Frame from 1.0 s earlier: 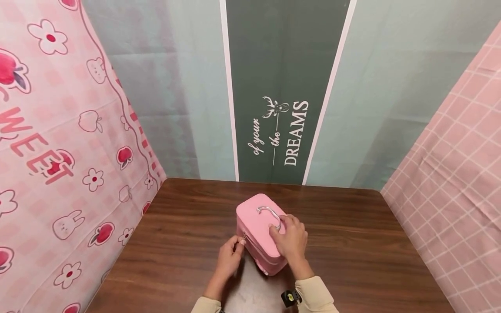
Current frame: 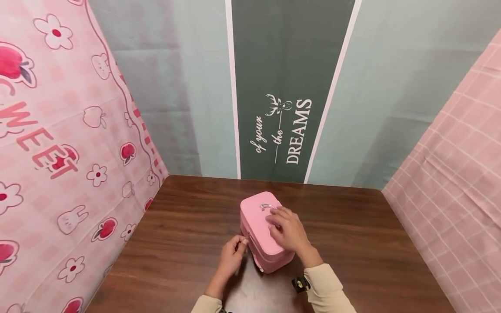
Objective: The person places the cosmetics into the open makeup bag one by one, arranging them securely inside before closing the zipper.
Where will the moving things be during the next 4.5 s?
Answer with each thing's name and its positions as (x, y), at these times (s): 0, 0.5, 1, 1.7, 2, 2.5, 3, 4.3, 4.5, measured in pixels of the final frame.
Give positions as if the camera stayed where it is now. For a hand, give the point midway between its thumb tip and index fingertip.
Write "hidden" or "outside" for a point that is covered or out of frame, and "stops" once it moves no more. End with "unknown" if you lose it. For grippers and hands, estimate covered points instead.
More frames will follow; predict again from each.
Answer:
pink makeup case with silver handle: (267, 230) (268, 229) (274, 222) (272, 222) (272, 222) (275, 222) (277, 224) (280, 226) (281, 226)
right hand: (273, 224) (277, 224) (278, 217) (271, 216) (271, 210) (279, 208) (279, 210) stops

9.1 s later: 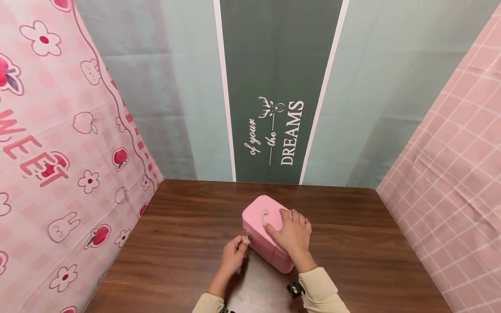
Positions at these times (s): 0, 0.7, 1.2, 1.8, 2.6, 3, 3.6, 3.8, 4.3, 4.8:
left hand: (253, 245) (249, 244) (246, 234) (250, 217) (251, 214) (253, 208) (255, 205) (257, 210) (261, 238) (261, 239)
right hand: (278, 220) (279, 219) (306, 222) (312, 232) (308, 236) (302, 243) (295, 249) (296, 244) (290, 216) (292, 211)

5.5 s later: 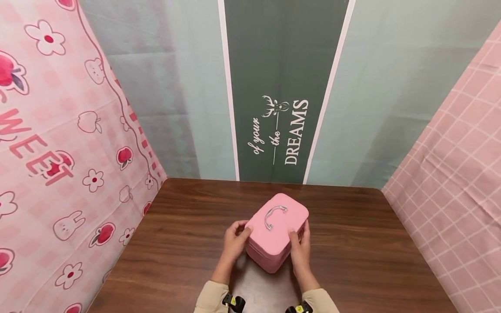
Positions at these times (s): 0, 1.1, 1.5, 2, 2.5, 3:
left hand: (255, 227) (264, 244) (264, 242) (262, 233) (254, 226) (247, 222)
right hand: (305, 227) (307, 207) (309, 211) (319, 223) (315, 229) (307, 226)

